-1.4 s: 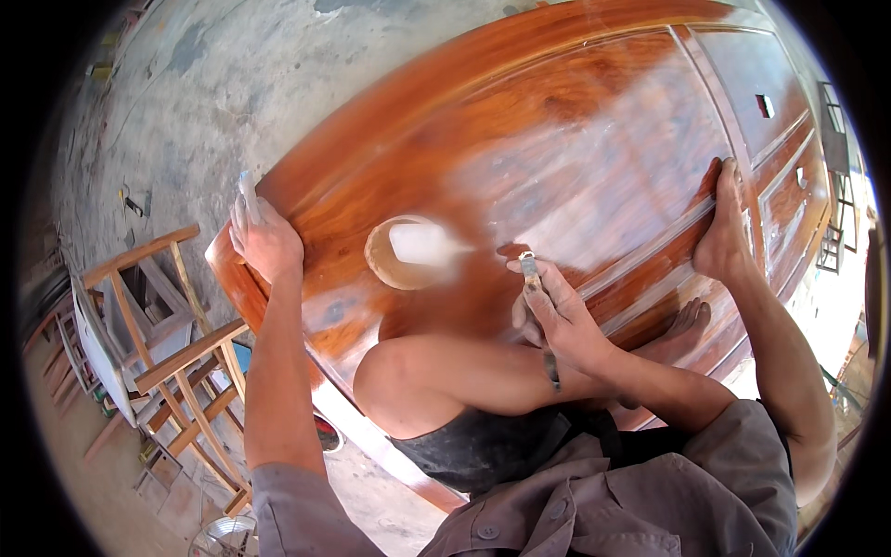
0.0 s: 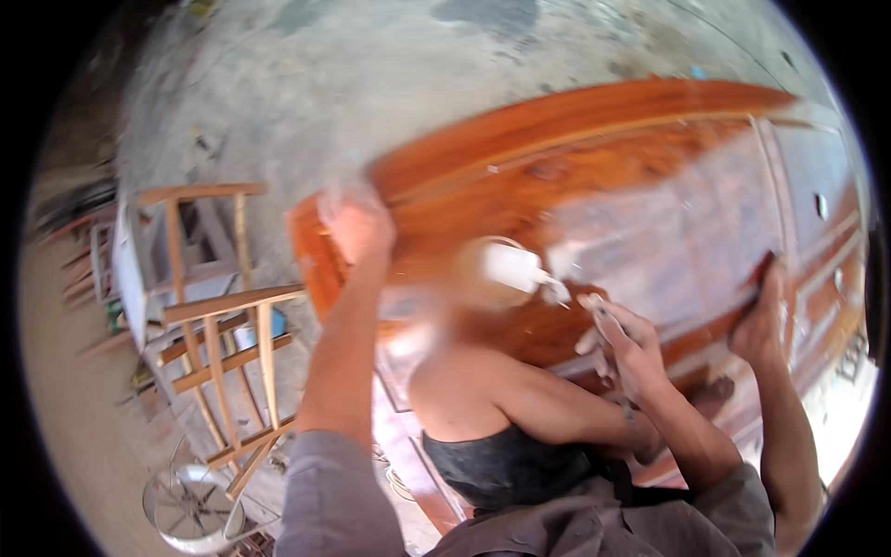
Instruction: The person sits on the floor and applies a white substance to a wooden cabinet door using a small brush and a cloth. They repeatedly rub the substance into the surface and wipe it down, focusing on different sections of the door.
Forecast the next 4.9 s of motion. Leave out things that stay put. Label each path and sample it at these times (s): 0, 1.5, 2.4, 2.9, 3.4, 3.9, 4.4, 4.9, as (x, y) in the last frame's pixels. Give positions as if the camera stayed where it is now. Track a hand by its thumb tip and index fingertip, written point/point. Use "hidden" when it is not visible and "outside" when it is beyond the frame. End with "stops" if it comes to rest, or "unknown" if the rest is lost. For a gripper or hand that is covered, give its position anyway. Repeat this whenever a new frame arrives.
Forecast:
narrow metal scraper: (601, 323) (616, 255) (615, 247) (610, 244) (609, 241) (608, 238) (610, 230) (606, 226)
blue sandpaper sheet: (334, 184) (349, 166) stops
right hand: (602, 311)/(583, 302) (628, 283)/(615, 244) (626, 285)/(614, 236) (622, 286)/(611, 239) (623, 284)/(612, 239) (620, 284)/(611, 233) (628, 274)/(609, 225) (624, 273)/(609, 228)

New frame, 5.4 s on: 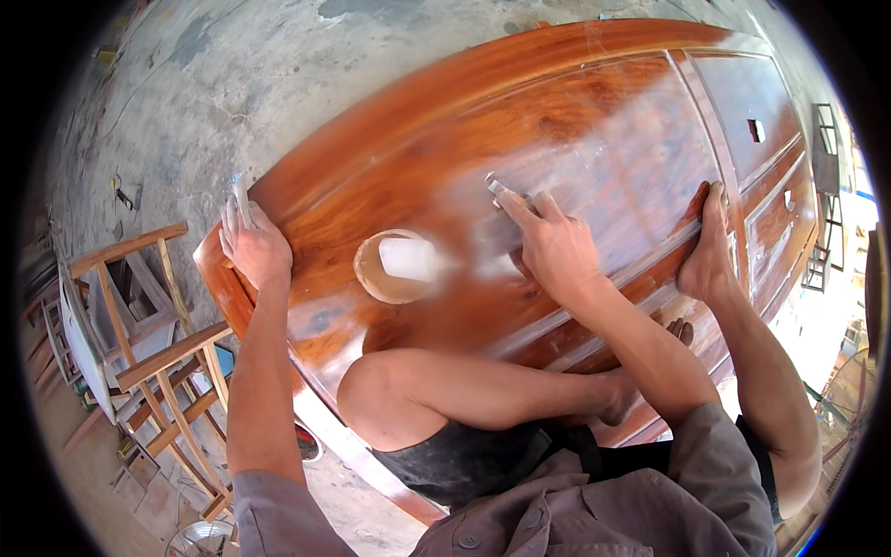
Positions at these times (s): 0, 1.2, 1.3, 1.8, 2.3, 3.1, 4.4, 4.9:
narrow metal scraper: (503, 191) (503, 187) (505, 185) (506, 186) (500, 188) (471, 146) (443, 152) (467, 138)
right hand: (535, 229)/(504, 190) (542, 221)/(506, 186) (542, 219)/(505, 185) (547, 219)/(509, 183) (539, 221)/(499, 188) (510, 165)/(470, 141) (484, 167)/(444, 149) (505, 156)/(472, 134)

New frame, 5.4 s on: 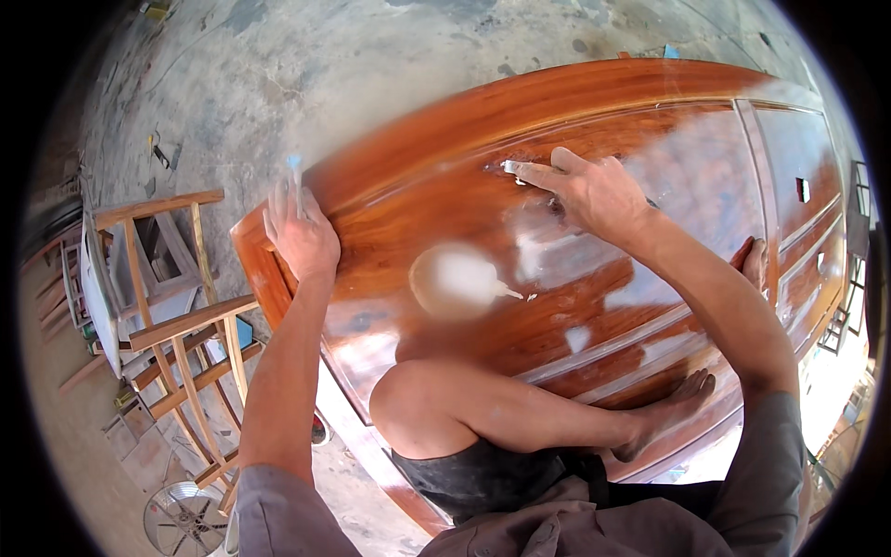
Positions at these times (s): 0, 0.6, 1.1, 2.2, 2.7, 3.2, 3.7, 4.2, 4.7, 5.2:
narrow metal scraper: (519, 171) (510, 173) (528, 172) (512, 177) (514, 179) (529, 180) (525, 169) (537, 163) (548, 160) (548, 163)
right hand: (564, 190)/(524, 167) (553, 194)/(517, 168) (566, 195)/(531, 169) (553, 199)/(519, 170) (539, 219)/(518, 177) (556, 211)/(527, 177) (559, 199)/(532, 165) (572, 197)/(542, 160) (580, 194)/(549, 157) (582, 192)/(549, 160)

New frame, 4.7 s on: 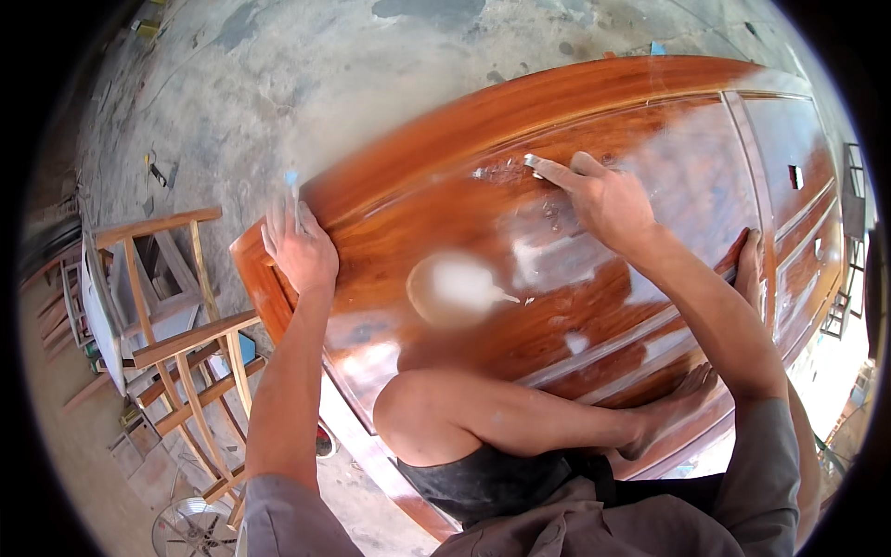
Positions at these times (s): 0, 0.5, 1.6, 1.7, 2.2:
narrow metal scraper: (540, 166) (540, 169) (553, 289) (559, 308) hidden
blue sandpaper sheet: (292, 189) (290, 189) (283, 194) (286, 190) (584, 313)
left hand: (302, 209)/(292, 185) (302, 210)/(289, 188) (297, 213)/(287, 189) (298, 211)/(289, 187) (521, 303)/(574, 282)
right hand: (573, 198)/(541, 163) (575, 196)/(541, 165) (581, 297)/(568, 276) (584, 314)/(569, 296) (624, 312)/(625, 255)

